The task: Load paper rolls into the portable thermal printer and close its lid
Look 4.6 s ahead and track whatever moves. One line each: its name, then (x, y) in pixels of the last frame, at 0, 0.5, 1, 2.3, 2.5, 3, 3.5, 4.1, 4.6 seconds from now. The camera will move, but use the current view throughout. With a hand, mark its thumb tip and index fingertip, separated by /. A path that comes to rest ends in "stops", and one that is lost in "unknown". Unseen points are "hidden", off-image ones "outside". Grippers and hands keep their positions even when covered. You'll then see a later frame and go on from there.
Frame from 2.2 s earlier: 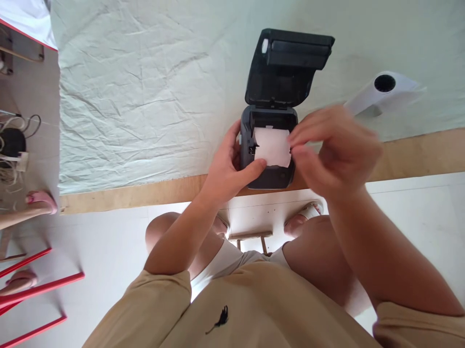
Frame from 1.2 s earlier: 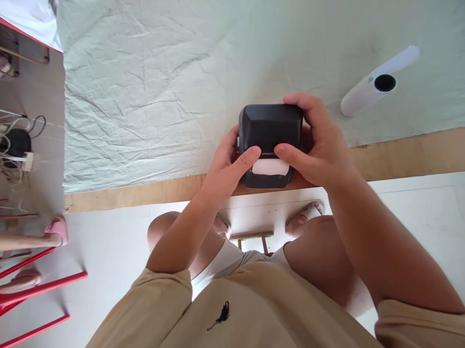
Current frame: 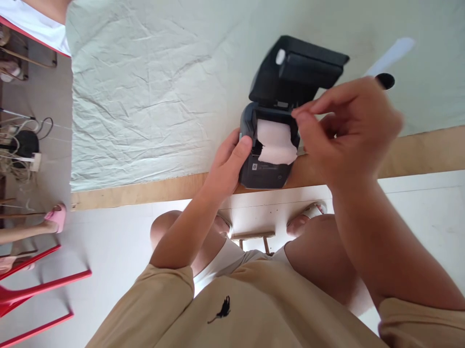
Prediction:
thick white paper roll with small core: (275, 137) (289, 142) (324, 116) (316, 115) stops
thin white paper roll with wide black core: (381, 83) (381, 83) (381, 83) (375, 89) (366, 93) (359, 99) (279, 132) (269, 149) (264, 167)
left hand: (248, 130)/(263, 138) (251, 132)/(263, 140) (250, 129)/(260, 141) (253, 129)/(262, 135) (252, 127)/(262, 134) (253, 127)/(260, 136) (259, 135)/(259, 132) (268, 158)/(254, 125) (261, 144)/(254, 129)
right hand: (297, 115)/(303, 126) (293, 145)/(284, 121) (296, 118)/(307, 112) (356, 114)/(371, 69) (347, 117)/(358, 76) (346, 123)/(356, 71) (292, 136)/(279, 138) (305, 122)/(311, 71) (275, 148)/(311, 160)

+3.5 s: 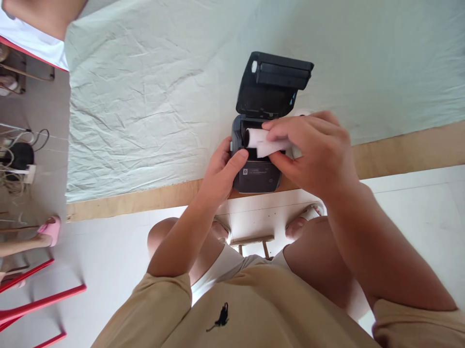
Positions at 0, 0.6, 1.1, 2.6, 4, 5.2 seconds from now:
thick white paper roll with small core: (299, 123) (299, 123) (299, 123) (299, 123) (302, 123) (260, 155)
thin white paper roll with wide black core: (266, 140) (259, 155) (256, 172) (260, 153) (352, 103) (352, 103)
left hand: (248, 143)/(250, 139) (259, 164)/(246, 132) (251, 151)/(246, 136) (238, 139)/(253, 146) (232, 133)/(248, 144) (260, 163)/(244, 125)
right hand: (280, 143)/(268, 145) (289, 130)/(289, 87) (266, 154)/(299, 164) (271, 149)/(261, 142) (289, 131)/(290, 105) (294, 140)/(300, 89)

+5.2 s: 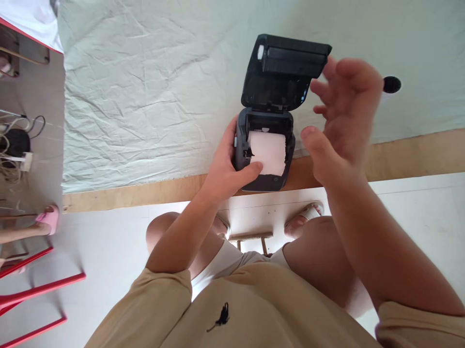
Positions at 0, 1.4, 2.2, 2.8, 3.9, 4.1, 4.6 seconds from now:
thick white paper roll with small core: (267, 151) (262, 163) (268, 148) (340, 99) (309, 109) stops
thin white paper roll with wide black core: (388, 87) (388, 87) (388, 87) (388, 87) (371, 96) (380, 84) (266, 135)
left hand: (268, 159)/(251, 117) (225, 119)/(241, 138) (252, 134)/(260, 142) (245, 125)/(253, 134) stops
right hand: (308, 135)/(322, 76) (271, 156)/(276, 109) (280, 141)/(271, 138) (307, 104)/(314, 98) (342, 110)/(380, 58) (337, 128)/(411, 35) (278, 138)/(272, 151)

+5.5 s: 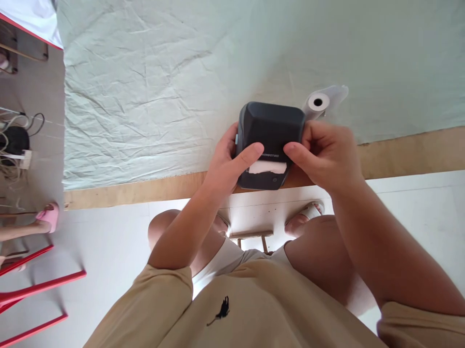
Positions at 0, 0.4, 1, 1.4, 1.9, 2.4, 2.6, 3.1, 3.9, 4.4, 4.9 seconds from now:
thick white paper roll with small core: (315, 106) (315, 106) (315, 106) (315, 106) (315, 106) (315, 106) (315, 106) (315, 106) (325, 108) (338, 94) (277, 136)
thin white paper roll with wide black core: (267, 168) (267, 168) (267, 168) (275, 147) (439, 66) (373, 88) (387, 86) (388, 87) stops
left hand: (262, 138)/(259, 128) (238, 114)/(256, 122) (238, 112)/(253, 138) (264, 137)/(267, 133) (257, 126)/(258, 115) (261, 128)/(262, 117) (261, 129)/(261, 118) (263, 127)/(259, 117) stops
right hand: (274, 143)/(313, 157) (276, 139)/(305, 152) (281, 144)/(315, 137) (286, 134)/(280, 135) (461, 28)/(408, 41) (352, 113)/(381, 74) (362, 110)/(395, 73) (324, 114)/(343, 87) (305, 126)/(321, 84) (314, 111)/(354, 60) (289, 139)/(279, 146)

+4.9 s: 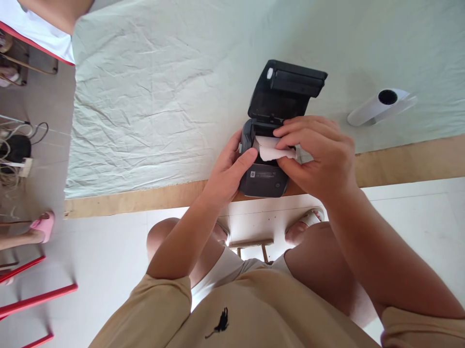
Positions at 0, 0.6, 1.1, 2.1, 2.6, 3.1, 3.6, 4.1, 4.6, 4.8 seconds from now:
thick white paper roll with small core: (275, 148) (272, 172) (269, 174) (269, 174) (269, 158) (327, 114) (313, 115) stops
thin white paper roll with wide black core: (373, 107) (373, 107) (373, 107) (373, 107) (373, 107) (373, 107) (373, 107) (333, 118) (267, 142) (268, 144)
left hand: (258, 138)/(258, 128) (269, 162)/(245, 122) (258, 146)/(257, 130) (249, 133)/(256, 146) (254, 138)/(262, 151) (248, 133)/(258, 142) (250, 135)/(257, 144) (248, 132)/(257, 146) (250, 137)/(259, 144) (253, 137)/(260, 146)
right hand: (286, 149)/(276, 156) (325, 129)/(314, 106) (270, 160)/(270, 121) (316, 121)/(303, 125) (276, 162)/(261, 143) (298, 125)/(307, 120) (357, 110)/(382, 63) (317, 133)/(331, 100) (279, 143)/(268, 142) (272, 150)/(260, 136)

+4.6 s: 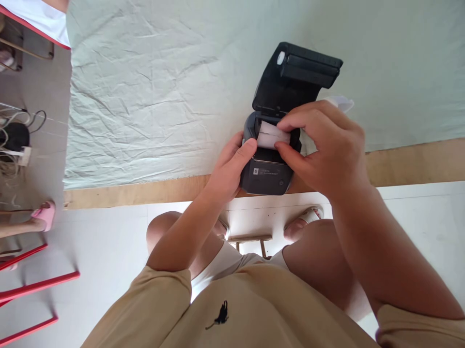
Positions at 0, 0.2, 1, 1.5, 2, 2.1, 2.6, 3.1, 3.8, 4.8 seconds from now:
thin white paper roll with wide black core: (274, 136) (275, 139) (272, 152) (273, 155) (265, 170) (265, 170) (265, 170) (265, 170) (265, 170) (404, 93)
left hand: (256, 130)/(265, 138) (259, 130)/(266, 140) (273, 153)/(257, 119) (270, 157)/(260, 121) (261, 152)/(261, 131) (262, 144)/(266, 132) (244, 122)/(267, 125) (234, 121)/(247, 142) (246, 121)/(266, 143) (241, 123)/(262, 140)
right hand: (286, 139)/(275, 136) (278, 146)/(266, 130) (294, 152)/(287, 158) (332, 124)/(343, 79) (271, 165)/(280, 118) (271, 159)/(278, 116) (276, 155)/(284, 109) (277, 165)/(288, 116) (322, 119)/(312, 108) (332, 108)/(337, 91)

